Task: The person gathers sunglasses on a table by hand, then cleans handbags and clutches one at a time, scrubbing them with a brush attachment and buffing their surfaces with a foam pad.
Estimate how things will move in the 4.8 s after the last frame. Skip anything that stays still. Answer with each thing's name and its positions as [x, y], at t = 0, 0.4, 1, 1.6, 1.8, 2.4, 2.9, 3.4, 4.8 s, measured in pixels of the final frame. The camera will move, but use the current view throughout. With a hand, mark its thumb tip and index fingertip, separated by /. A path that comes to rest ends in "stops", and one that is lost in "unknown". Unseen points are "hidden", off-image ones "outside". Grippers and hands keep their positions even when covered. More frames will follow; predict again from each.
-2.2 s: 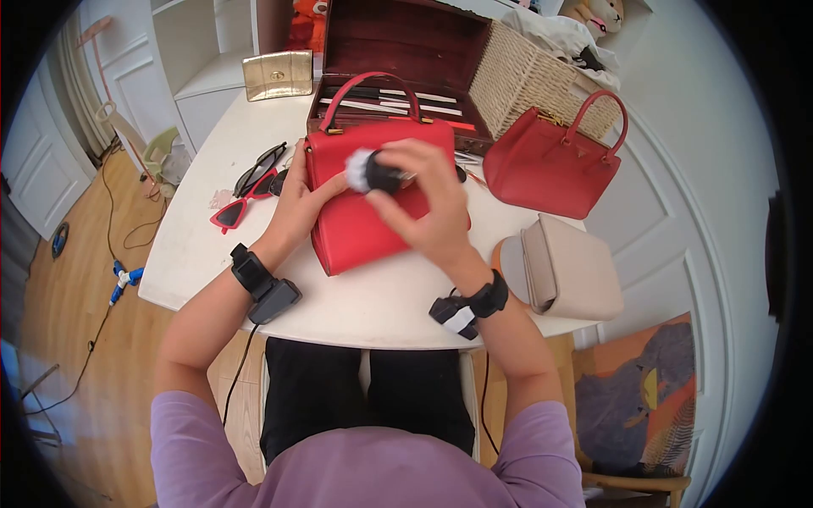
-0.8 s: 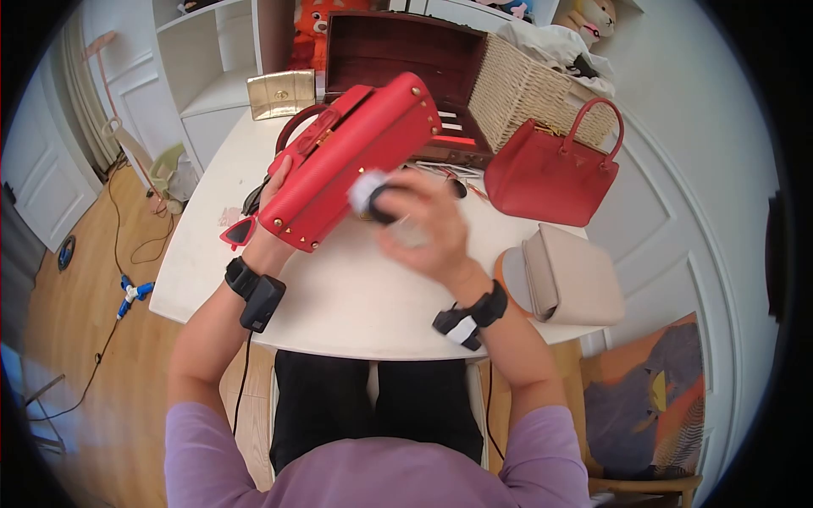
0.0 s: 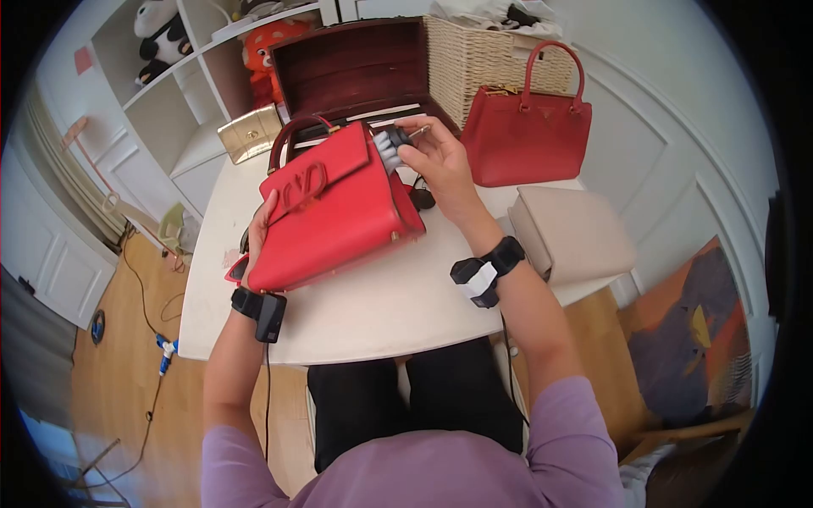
red leather handbag with V logo: [329, 206] [317, 191] [300, 178] [310, 139] [307, 137] [291, 151] [310, 159] [350, 194] [374, 228]
black brush attachment with white bristles: [393, 147] [396, 145] [318, 251] [321, 225] [327, 220] [352, 192] [350, 210] [359, 174] [395, 193]
left hand: [270, 192]/[305, 184] [254, 194]/[284, 178] [291, 213]/[291, 189] [293, 201]/[296, 187] [286, 198]/[289, 183] [269, 195]/[270, 181] [293, 202]/[281, 185] [313, 215]/[296, 180] [342, 257]/[330, 216]
right hand: [401, 151]/[400, 124] [406, 145]/[404, 125] [329, 241]/[321, 228] [341, 214]/[329, 210] [349, 208]/[342, 206] [346, 213]/[373, 193] [352, 217]/[351, 188] [363, 196]/[364, 165] [390, 202]/[381, 181]

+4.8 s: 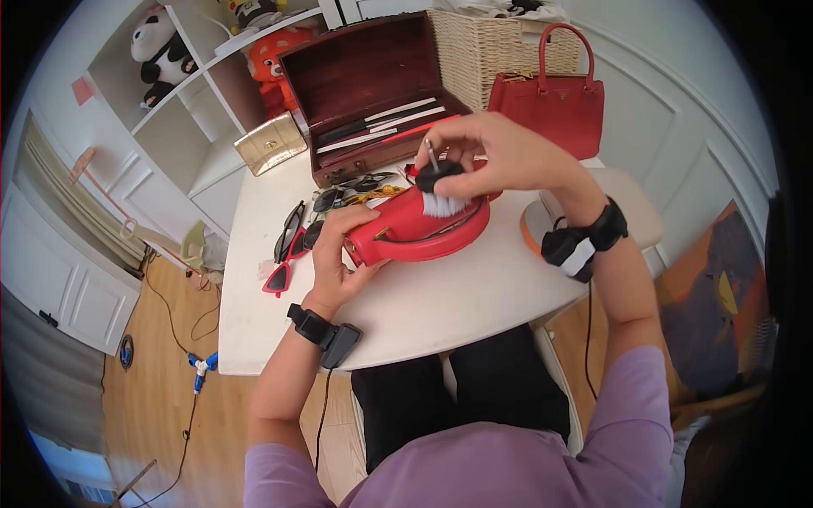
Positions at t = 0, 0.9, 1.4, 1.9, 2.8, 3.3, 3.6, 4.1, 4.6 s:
red leather handbag with V logo: [419, 224] [432, 241] [429, 237] [431, 227] [413, 219] [400, 204] [398, 195] [415, 182] [394, 186]
black brush attachment with white bristles: [442, 185] [373, 212] [463, 152] [509, 175] [436, 174] [453, 170] [344, 207] [313, 197] [357, 270]
left hand: [389, 256]/[374, 215] [396, 284]/[384, 271] [394, 280]/[381, 265] [390, 264]/[372, 248] [378, 238]/[345, 223] [363, 218]/[335, 211] [358, 218]/[331, 208] [362, 219]/[336, 205] [351, 204]/[351, 197]
right hand: [439, 195]/[425, 175] [376, 217]/[363, 199] [463, 160]/[457, 146] [508, 182]/[501, 165] [457, 190]/[439, 156] [460, 191]/[454, 158] [362, 232]/[337, 209] [327, 221]/[310, 207] [372, 287]/[354, 278]

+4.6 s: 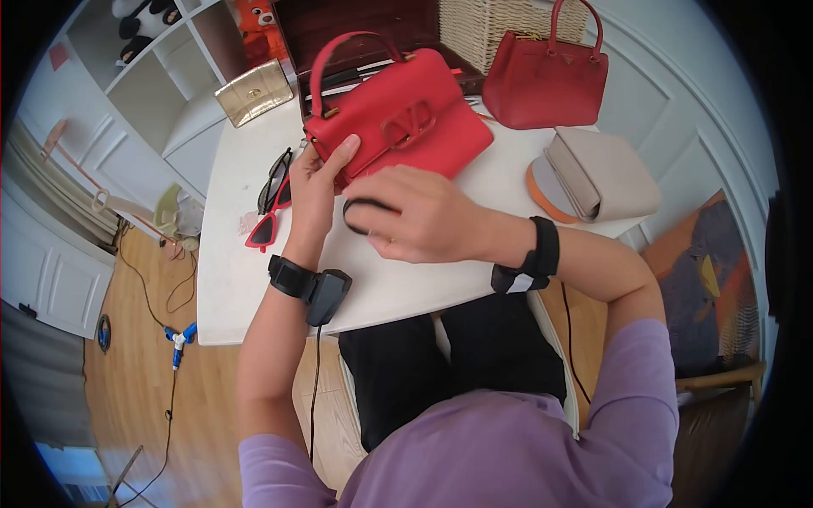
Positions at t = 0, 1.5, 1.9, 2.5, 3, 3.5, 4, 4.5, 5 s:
red leather handbag with V logo: [401, 126] [371, 153] [330, 138] [325, 116] [322, 110] [328, 116] [343, 121] [374, 143] [395, 143]
black brush attachment with white bristles: [363, 213] [442, 70] [442, 82] [380, 156] [381, 149] [398, 143] [396, 161] [442, 78] [473, 55]
left hand: [354, 142]/[352, 137] [304, 142]/[335, 132] [268, 143]/[293, 123] [262, 140]/[281, 125] [260, 142]/[277, 128] [267, 137]/[270, 125] [280, 136]/[277, 126] [291, 138]/[297, 127] [322, 146]/[316, 126]
right hand: [378, 234]/[362, 222] [447, 72]/[446, 55] [460, 75]/[449, 59] [392, 175]/[396, 143] [390, 177]/[401, 135] [403, 162]/[411, 122] [400, 167]/[400, 128] [447, 73]/[445, 61] [483, 52]/[483, 36]

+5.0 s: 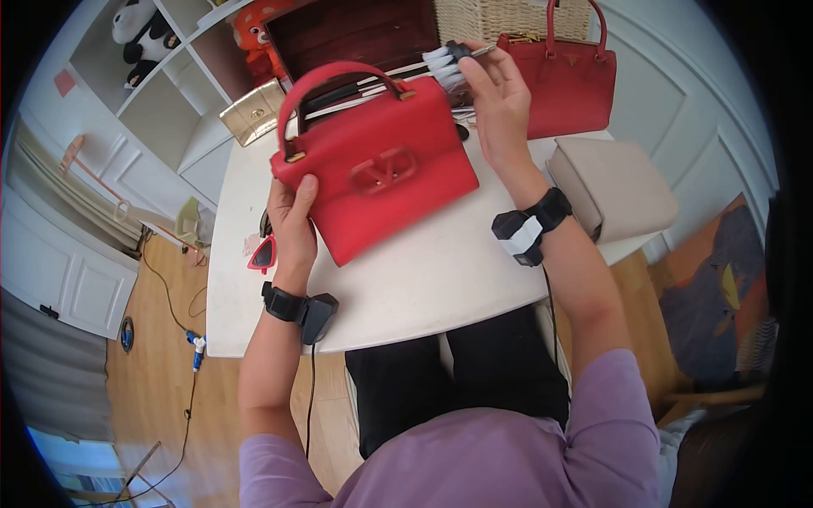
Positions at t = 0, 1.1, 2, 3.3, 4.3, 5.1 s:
red leather handbag with V logo: [379, 168] [385, 203] [379, 202] [385, 197] [388, 190] [430, 231]
black brush attachment with white bristles: [452, 67] [385, 117] [427, 112] [365, 270] [445, 105] [379, 196]
left hand: [304, 177]/[301, 155] [353, 203]/[329, 155] [346, 189]/[324, 146] [334, 186]/[329, 150] [362, 196]/[342, 157] [377, 253]/[373, 231]
right hand: [462, 63]/[463, 45] [379, 109]/[373, 104] [440, 129]/[437, 80] [385, 283]/[360, 280] [459, 113]/[465, 76] [391, 199]/[369, 180]

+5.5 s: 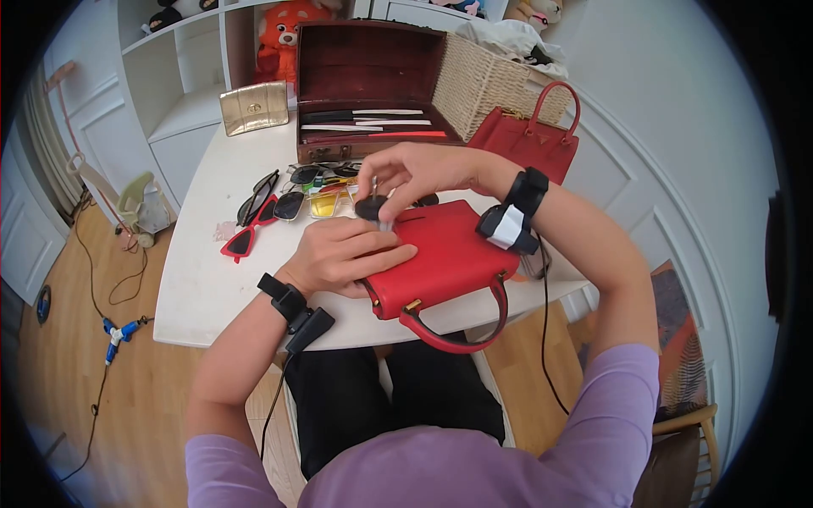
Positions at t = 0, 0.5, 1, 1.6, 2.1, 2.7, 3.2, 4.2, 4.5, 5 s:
red leather handbag with V logo: [438, 257] [405, 204] [330, 130] hidden hidden [358, 167] [368, 183] [371, 203] [380, 212] [386, 189]
black brush attachment with white bristles: [375, 213] [369, 213] [362, 213] [407, 156] [462, 195] stops
round orange and gray foam pad: [510, 251] [510, 251] [510, 251] [510, 251] [510, 251] [513, 238] [515, 238] [433, 162] [435, 161] [398, 236]
left hand: [386, 274]/[408, 253] [351, 189]/[353, 171] [272, 159]/[318, 149] unknown
right hand: [387, 217]/[371, 199] [470, 172]/[452, 164] [355, 231]/[360, 196] [415, 144]/[413, 132] [460, 198]/[470, 167] [499, 243]/[499, 234] [497, 231]/[497, 204] [411, 210]/[400, 181] [406, 210]/[394, 183] [387, 275]/[371, 257]

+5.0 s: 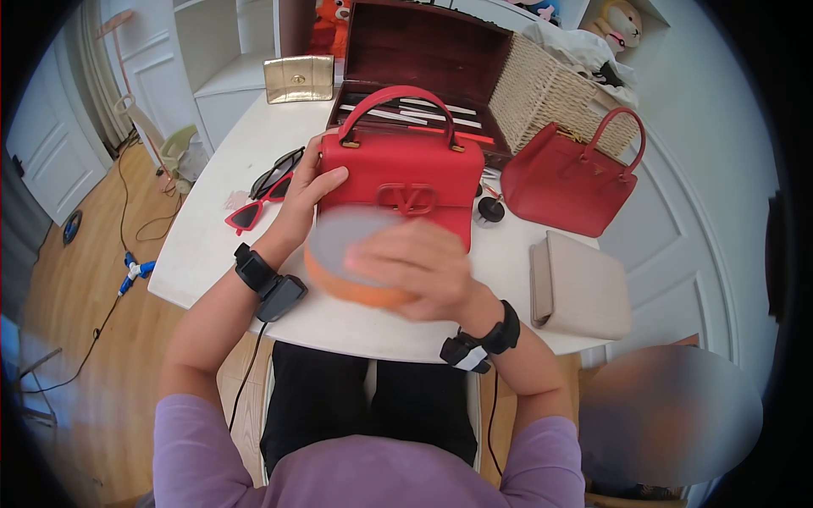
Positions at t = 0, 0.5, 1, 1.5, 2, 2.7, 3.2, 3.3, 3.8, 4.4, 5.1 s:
red leather handbag with V logo: [400, 190] [396, 199] [393, 189] [387, 186] [385, 191] [380, 129] [382, 163] [395, 175] [406, 211] [397, 237] [439, 280]
round orange and gray foam pad: [363, 257] [444, 185] [465, 177] [413, 219] [435, 184] [353, 217] [480, 134] [489, 133] [504, 152] [312, 167] [470, 178]
left hand: [340, 169]/[344, 135] [361, 182]/[352, 152] [360, 173]/[348, 153] [353, 169]/[346, 150] [353, 173]/[343, 146] [334, 178]/[373, 171] [317, 144]/[361, 147] [325, 151]/[361, 154] [362, 202]/[360, 168] [382, 228]/[378, 174] [378, 280]/[400, 263]
right hand: [372, 287]/[352, 265] [434, 214]/[440, 182] [456, 206]/[458, 175] [409, 225]/[411, 189] [431, 200]/[442, 169] [376, 245]/[346, 252] [478, 162]/[485, 126] [482, 162]/[488, 130] [510, 177]/[511, 137] [394, 191]/[341, 183] [542, 215]/[478, 165]

